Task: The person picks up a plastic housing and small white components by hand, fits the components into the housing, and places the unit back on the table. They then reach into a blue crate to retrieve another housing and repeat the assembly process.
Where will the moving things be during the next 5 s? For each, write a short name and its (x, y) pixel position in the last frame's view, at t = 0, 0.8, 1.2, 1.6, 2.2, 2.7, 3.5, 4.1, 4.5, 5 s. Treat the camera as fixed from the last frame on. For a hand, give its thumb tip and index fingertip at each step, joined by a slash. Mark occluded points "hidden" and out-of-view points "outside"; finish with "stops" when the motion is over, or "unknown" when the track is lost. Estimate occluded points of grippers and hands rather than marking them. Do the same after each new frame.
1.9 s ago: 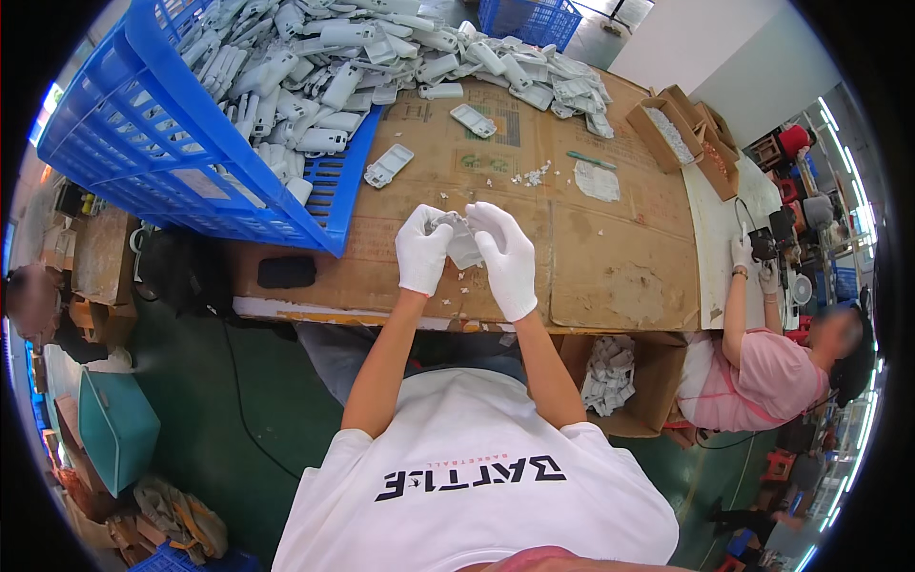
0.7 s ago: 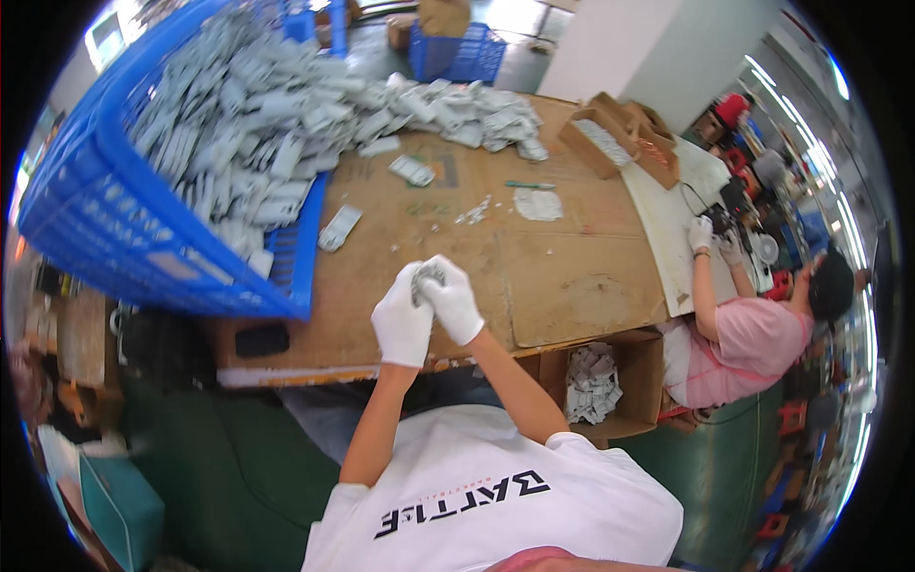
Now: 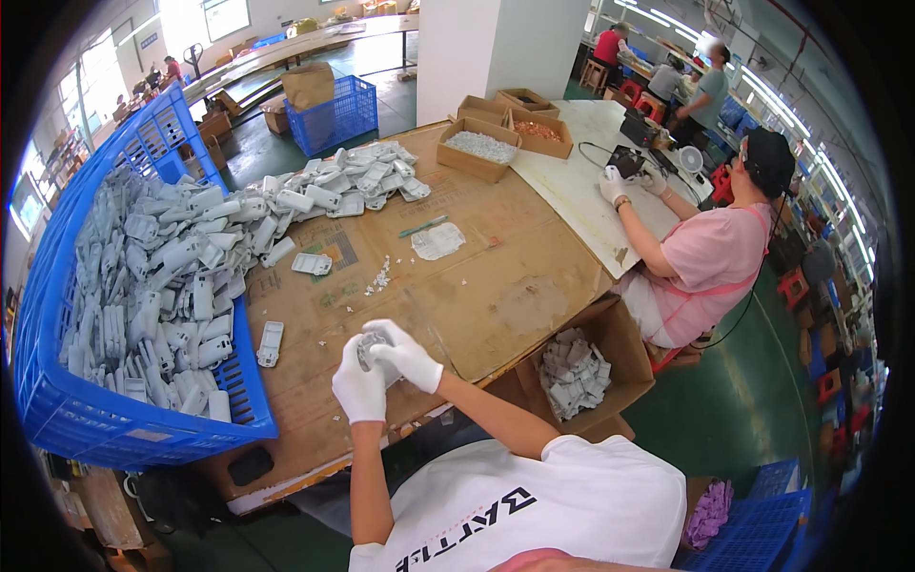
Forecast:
white plastic housing: (375, 353) (542, 219) (582, 219) (582, 219) (582, 219) (582, 219) hidden hidden hidden hidden
white plastic housing: (270, 343) (270, 343) (270, 343) (270, 343) (270, 343) (270, 343) (288, 339) (313, 356) (319, 324) (321, 334)
left hand: (370, 361)/(359, 338) (396, 350)/(395, 336) (445, 376)/(411, 338) (385, 380)/(372, 374) (351, 375)/(350, 374) (365, 401)/(364, 401) (303, 352)/(297, 345) (303, 353)/(295, 355) (318, 323)/(301, 315) (326, 337)/(312, 323)
right hand: (376, 351)/(370, 333) (534, 230)/(538, 213) (490, 218)/(499, 197) (346, 313)/(340, 301) (313, 328)/(301, 317) (310, 345)/(292, 325) (380, 283)/(382, 279) (372, 283)/(375, 283) (329, 311)/(327, 305) (326, 327)/(323, 319)

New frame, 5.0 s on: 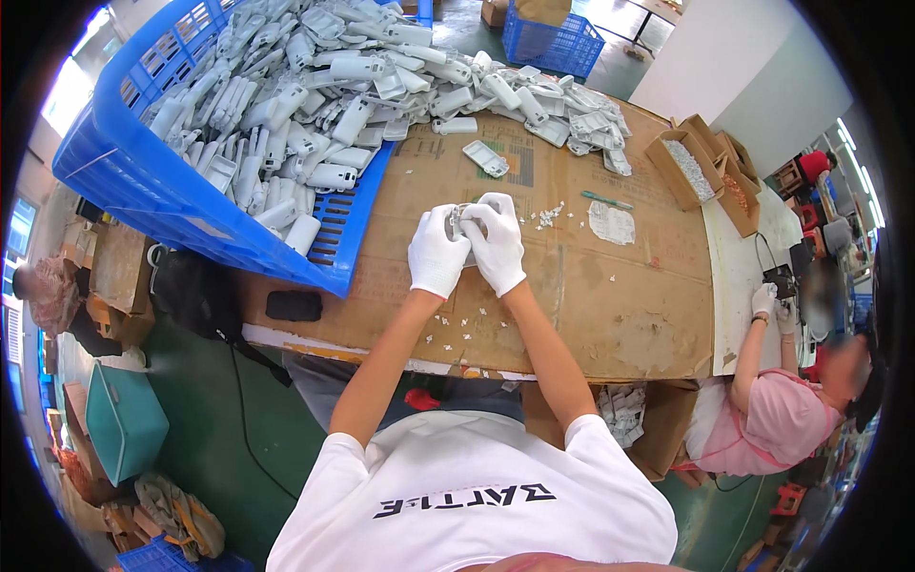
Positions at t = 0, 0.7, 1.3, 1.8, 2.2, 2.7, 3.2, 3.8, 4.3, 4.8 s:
white plastic housing: (459, 229) (438, 187) (487, 238) (489, 258) (491, 265) (496, 272) (498, 268) (589, 270) (715, 272) hidden
white plastic housing: (486, 159) (486, 159) (486, 159) (486, 159) (486, 159) (486, 159) (486, 159) (486, 159) (466, 171) (457, 316)
left hand: (458, 233)/(454, 211) (450, 185)/(460, 175) (484, 244)/(484, 217) (483, 251)/(478, 241) (487, 258)/(485, 247) (490, 272)/(488, 251) (493, 276)/(490, 255) (562, 267)/(560, 244) (467, 172)/(463, 164) (463, 320)/(466, 287)
right hand: (466, 224)/(469, 216) (478, 215)/(480, 211) (491, 229)/(496, 226) (496, 256)/(489, 231) (497, 257)/(489, 249) (499, 265)/(494, 258) (494, 263)/(490, 261) (592, 274)/(585, 276) (706, 261)/(711, 266) (578, 225)/(577, 222)

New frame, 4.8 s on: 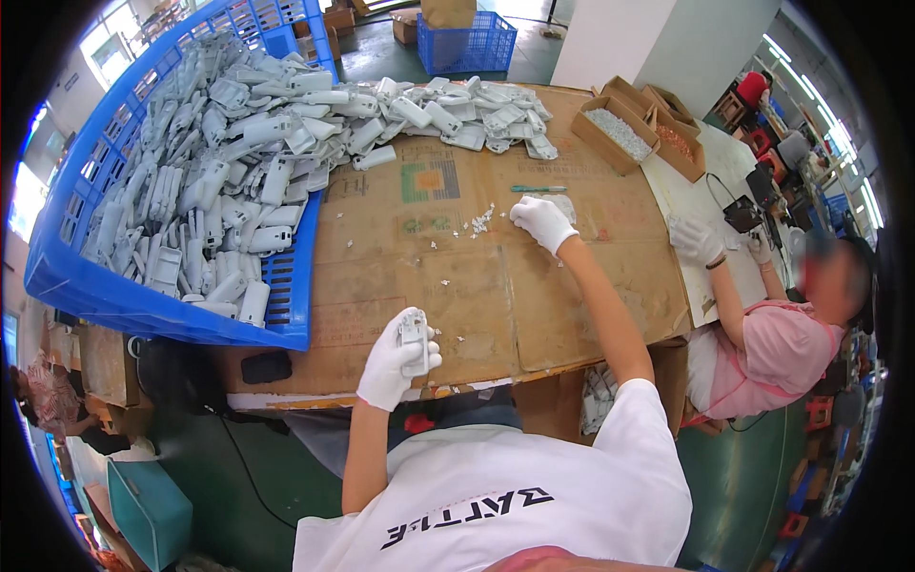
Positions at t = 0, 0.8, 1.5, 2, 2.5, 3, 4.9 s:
white plastic housing: (413, 343) (408, 318) (414, 327) (421, 323) (425, 315) (437, 308) hidden
left hand: (421, 345)/(419, 312) (421, 317)/(405, 302) (412, 318)/(409, 309) (424, 322)/(419, 308) (428, 323)/(419, 303) (440, 314)/(434, 291) (393, 303)/(383, 302)
right hand: (519, 221)/(517, 219) (420, 311)/(419, 302) (424, 314)/(412, 298) (433, 312)/(420, 302) (425, 312)/(417, 305) (441, 305)/(433, 297) (502, 216)/(502, 213)

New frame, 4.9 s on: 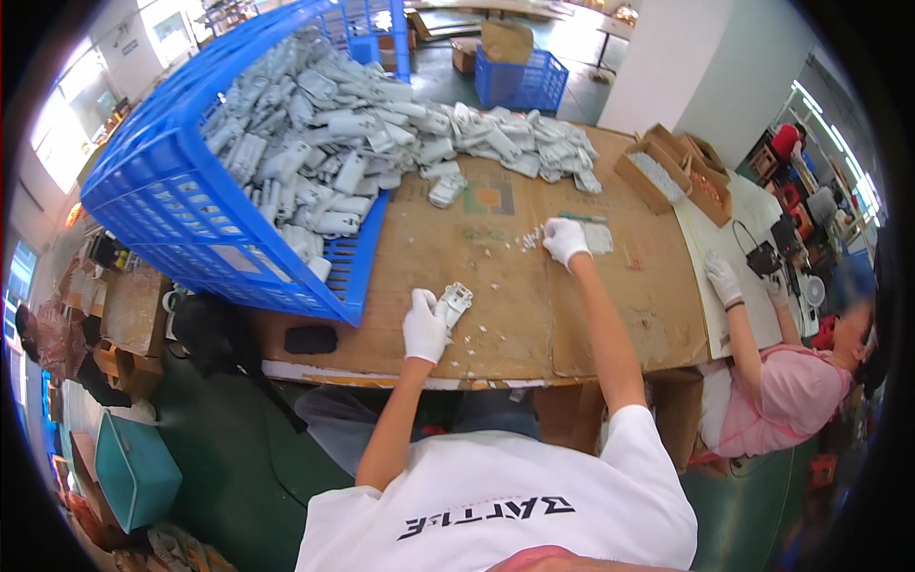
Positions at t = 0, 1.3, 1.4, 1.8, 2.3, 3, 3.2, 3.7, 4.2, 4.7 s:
white plastic housing: (452, 306) (442, 281) (444, 282) (461, 275) (460, 273) (467, 285) (470, 284) (470, 290) (481, 286) (573, 274)
left hand: (438, 304)/(429, 301) (452, 288)/(443, 269) (452, 289)/(444, 270) (466, 282)/(460, 265) (461, 277)/(453, 268) (466, 283)/(459, 263) (471, 289)/(463, 268) (472, 293)/(466, 276) (472, 292)/(465, 273) (527, 270)/(521, 265)
right hand: (543, 240)/(544, 238) (454, 278)/(452, 272) (456, 276)/(455, 266) (466, 273)/(462, 257) (473, 274)/(464, 265) (476, 278)/(465, 268) (476, 283)/(465, 274) (475, 286)/(468, 282) (495, 318)/(506, 293) (573, 301)/(579, 286)

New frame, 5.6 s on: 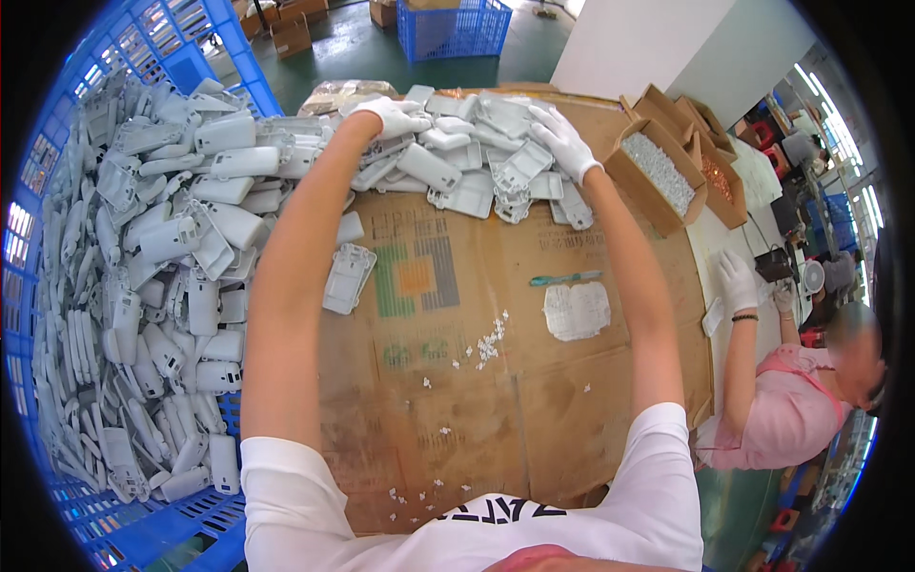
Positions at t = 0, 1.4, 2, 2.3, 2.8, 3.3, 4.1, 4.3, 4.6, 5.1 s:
white plastic housing: (347, 277) (342, 298) (311, 430) stops
white plastic housing: hidden hidden hidden hidden hidden hidden hidden (422, 305) (389, 370) (357, 374)
heap of white plastic housings: (479, 154) (479, 208) (510, 247) (504, 237) (517, 279) (536, 303) (521, 305) (518, 303) (518, 303) (521, 288)
small cluster of tiny white components: (489, 342) (489, 342) (489, 342) (489, 342) hidden hidden (470, 356) (439, 413) (429, 413) (429, 413)
left hand: (432, 127)/(421, 109) (415, 139)/(413, 135) (429, 179)/(433, 164) (506, 160)/(496, 128) (500, 221)/(495, 198) (505, 341)/(506, 316) (434, 330)/(429, 322) (427, 330)/(422, 319) (411, 390)/(415, 360) (361, 388)/(362, 367)
right hand: (537, 128)/(533, 109) (496, 140)/(488, 128) (600, 276)/(584, 268) (604, 332)/(597, 329) (605, 294)/(608, 295) (495, 415)/(496, 400) (484, 366)/(477, 320) (466, 397)/(439, 365) (448, 370)/(428, 339) (451, 349)/(441, 316)

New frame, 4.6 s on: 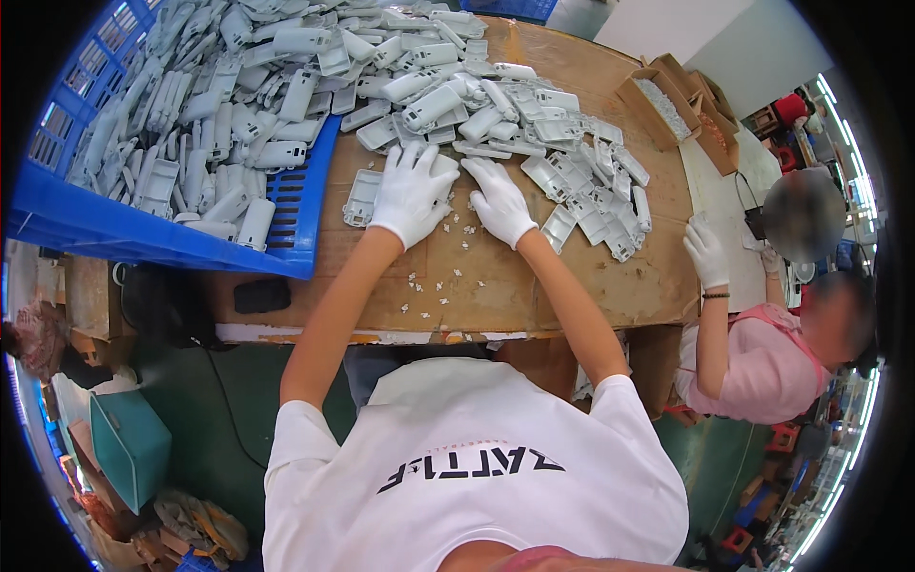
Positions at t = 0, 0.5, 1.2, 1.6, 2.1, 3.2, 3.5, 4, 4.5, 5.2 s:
white plastic housing: (437, 167) (409, 169) (392, 178) (443, 155) (471, 155) stops
small cluster of tiny white components: (460, 217) (460, 217) (434, 215) (439, 230) (447, 225) (459, 234) (459, 234) (459, 234) (459, 234) hidden
handful of tiny white components: hidden hidden hidden hidden hidden (647, 112) (652, 115) (687, 119) (572, 134) (467, 218)
left hand: (446, 201)/(456, 172) (402, 194)/(410, 174) (394, 199)/(384, 171) (458, 168)/(457, 144) (375, 165)/(370, 157) (417, 268)/(413, 226) (419, 261)/(419, 222) (419, 264)/(422, 224) (436, 237)/(437, 205) (427, 228)/(432, 195)
right hand: (478, 194)/(468, 166) (483, 181)/(479, 154) (448, 209)/(424, 187) (467, 234)/(442, 212) (463, 230)/(450, 204) (634, 115)/(642, 104) (643, 114)/(647, 107) (685, 93)/(682, 98) (574, 104)/(563, 108) (468, 193)/(464, 187)

